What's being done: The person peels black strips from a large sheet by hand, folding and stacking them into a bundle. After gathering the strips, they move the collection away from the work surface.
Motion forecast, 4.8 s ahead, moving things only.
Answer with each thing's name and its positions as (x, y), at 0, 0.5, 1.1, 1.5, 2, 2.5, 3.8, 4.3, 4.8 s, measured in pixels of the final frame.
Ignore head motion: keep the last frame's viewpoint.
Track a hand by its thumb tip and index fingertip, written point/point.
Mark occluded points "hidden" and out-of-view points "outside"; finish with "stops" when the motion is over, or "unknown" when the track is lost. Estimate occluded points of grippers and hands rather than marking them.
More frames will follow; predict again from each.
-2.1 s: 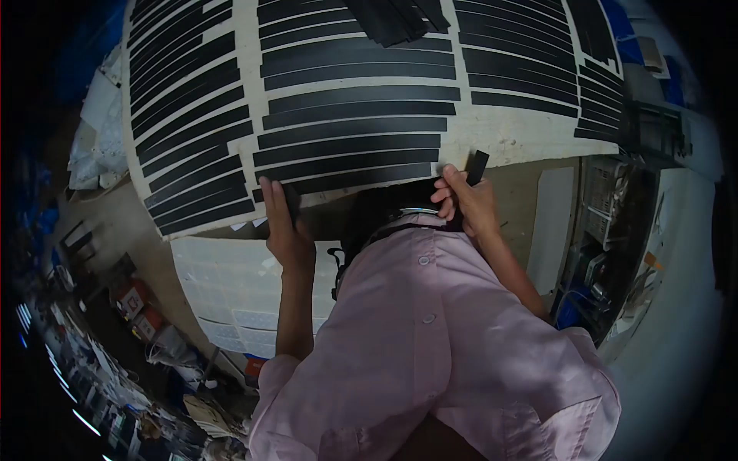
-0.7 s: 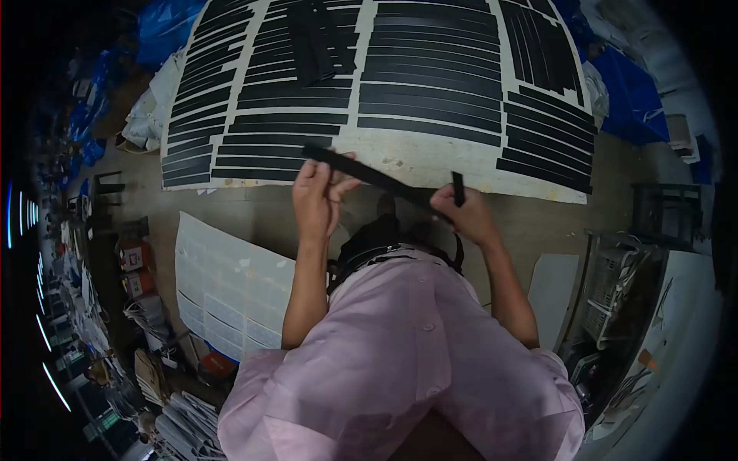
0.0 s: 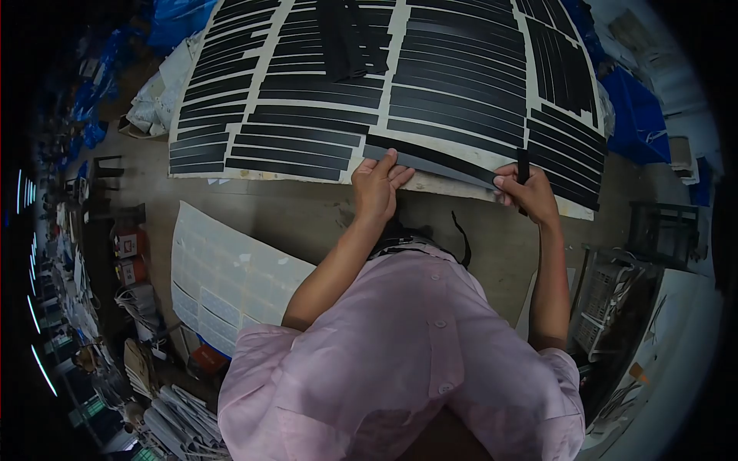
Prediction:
black strip: (522, 171) (528, 153) (539, 164) (531, 168) (528, 196) (520, 194) (531, 211) stops
black strip: (436, 156) (448, 146) (455, 149) stops
black strip: (432, 167) (445, 163) (450, 164) (450, 166) (461, 165) (449, 167) (445, 163) stops
left hand: (387, 150)/(394, 154) (389, 164)/(381, 145) (409, 176)/(401, 138) (410, 179)/(416, 145) (421, 178)/(432, 147) (393, 162)/(403, 145) (471, 183)/(488, 163) (476, 189)/(502, 171) (476, 184)/(504, 163)
right hand: (497, 179)/(497, 177) (505, 162)/(507, 163) (510, 164)/(514, 165) (507, 162)/(515, 176) (517, 171)/(516, 178) (509, 171)/(507, 176) (529, 196)/(515, 203) stops

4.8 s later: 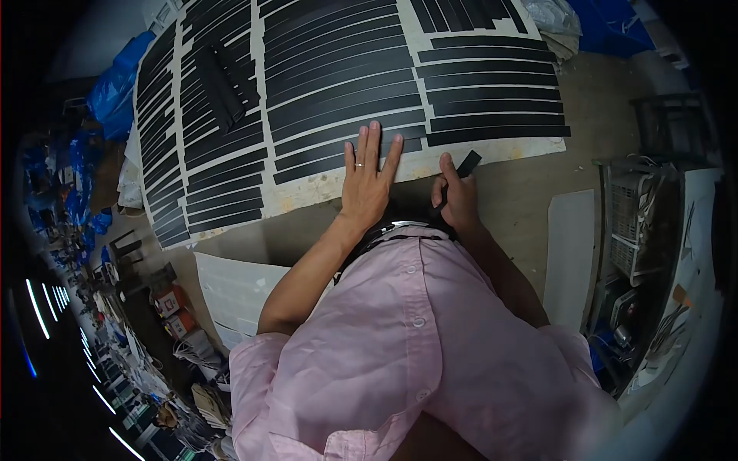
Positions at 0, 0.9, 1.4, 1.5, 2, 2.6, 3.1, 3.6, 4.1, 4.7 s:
black strip: (465, 168) (465, 168) (460, 171) (462, 171) (461, 185) (471, 191) (472, 189) (477, 179) (453, 165) (448, 158)
black strip: hidden hidden hidden hidden hidden hidden (243, 108) (386, 184) (337, 181) (347, 174)
black strip: hidden hidden hidden hidden hidden hidden (243, 110) (385, 187) (334, 185) (346, 177)
left hand: (379, 171)/(396, 137) (389, 174)/(400, 141) (408, 167)/(413, 132) (404, 169)/(407, 134) (218, 75)/(216, 79) (247, 67)/(245, 67) (232, 73)/(232, 75) (336, 206)/(332, 204) (265, 197)/(262, 191) (290, 208)/(289, 187)
right hand: (446, 155)/(442, 169) (445, 155)/(439, 169) (444, 157)/(437, 175) (445, 155)/(437, 173) (450, 169)/(437, 179) (452, 176)/(440, 183) (450, 177)/(442, 184) (444, 168)/(440, 163) (421, 161)/(423, 159) (417, 159)/(425, 152)

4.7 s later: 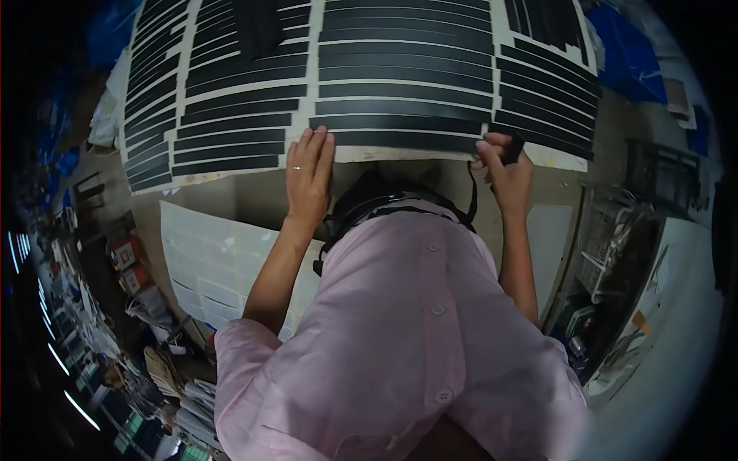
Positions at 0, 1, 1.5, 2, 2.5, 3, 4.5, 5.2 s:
black strip: (511, 152) (541, 196) (504, 163) (499, 156) (468, 169) (467, 159) (473, 169) (476, 170)
black strip: (401, 138) (414, 154) stops
black strip: (404, 142) (466, 174) (406, 170) (397, 168) (414, 159) (407, 160) (368, 171) (368, 171)
left hand: (322, 162)/(331, 136) (428, 159)/(452, 134) (370, 198)/(359, 170) (319, 152)/(339, 155) (366, 143)/(379, 140) (379, 135)/(387, 130) (387, 147)/(416, 122) (421, 149)/(451, 118)
right hand: (482, 144)/(487, 139) (527, 189)/(521, 185) (473, 164)/(468, 160) (470, 156)/(467, 150) (443, 165)/(437, 165) (447, 138)/(440, 140) (463, 144)/(447, 148) (466, 142)/(447, 144)

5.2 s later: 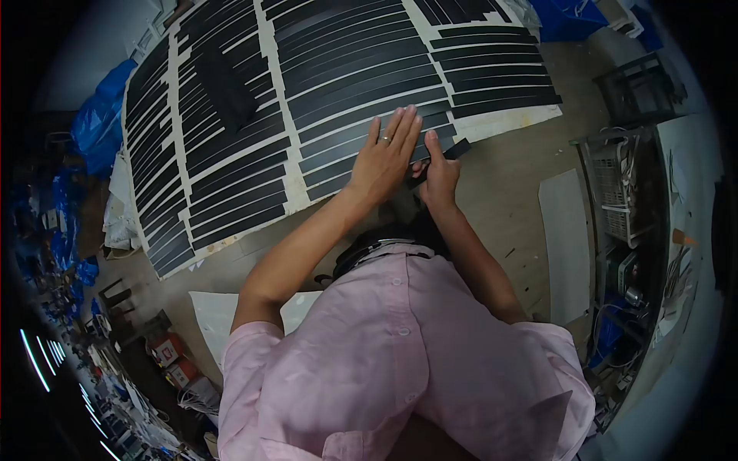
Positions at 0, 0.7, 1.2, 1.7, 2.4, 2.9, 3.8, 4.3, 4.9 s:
black strip: (453, 152) (453, 151) (451, 152) (470, 187) (509, 160) (555, 141) (545, 131) (539, 126) (542, 124)
black strip: hidden hidden hidden (218, 96) (467, 136) (491, 115) (496, 120) (500, 119) (512, 117)
black strip: hidden hidden hidden (216, 99) (477, 141) (523, 128) (476, 156) (469, 160) (478, 156)
left hand: (400, 154)/(411, 116) (431, 144)/(431, 109) (226, 84)/(217, 90) (221, 91)/(214, 100) (465, 146)/(453, 153) (516, 116)/(513, 129) (460, 154)/(478, 125) (454, 150)/(475, 126) (461, 145)/(484, 123)
right hand: (434, 132)/(420, 142) (434, 136)/(419, 137) (438, 137)/(425, 151) (465, 171)/(444, 176) (489, 142)/(478, 147) (536, 124)/(530, 132) (531, 114)/(525, 119) (531, 104)/(526, 123) (532, 107)/(521, 112)

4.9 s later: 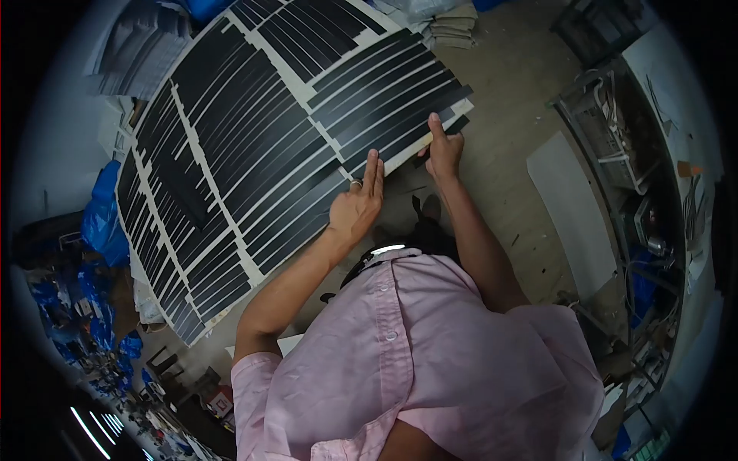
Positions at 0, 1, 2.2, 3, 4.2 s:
bundle of black strips: (183, 194) (183, 194) (186, 179) (389, 101) outside
black strip: (454, 127) (382, 162) (301, 145) (479, 126) (546, 20)
black strip: (382, 197) (346, 149) (280, 159) hidden hidden
left hand: (362, 193)/(377, 163) (353, 138)/(360, 134) (188, 174)/(185, 178) (401, 106)/(397, 102) outside
right hand: (434, 115)/(428, 124) (368, 165)/(366, 176) (283, 154)/(285, 162) (452, 124)/(441, 128) (543, 12)/(540, 15)

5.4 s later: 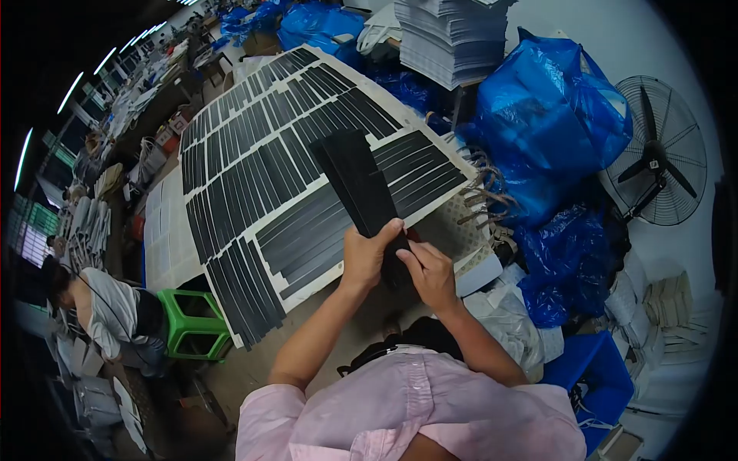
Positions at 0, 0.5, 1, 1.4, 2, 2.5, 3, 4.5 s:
bundle of black strips: (364, 202) (368, 91) (340, 83) (351, 85) (354, 87) (372, 90) (373, 76) (378, 96)
black strip: (413, 240) (413, 114) (389, 91) (389, 94) (386, 96) (390, 101) (400, 95) (400, 95)
black strip: hidden hidden hidden hidden hidden hidden (381, 71) (389, 101)
left hand: (399, 224)/(395, 222) (382, 88)/(378, 92) (348, 88)/(342, 90) (363, 85)/(356, 87) (363, 90)/(357, 91) (370, 94)/(369, 93) (386, 71)/(380, 76) (382, 98)/(377, 94)
right hand: (405, 250)/(407, 239) (402, 103)/(398, 110) (392, 98)/(389, 97) (397, 104)/(391, 99) (393, 107)/(389, 102) (395, 113)/(391, 104) (393, 90)/(389, 90) (402, 111)/(403, 94)

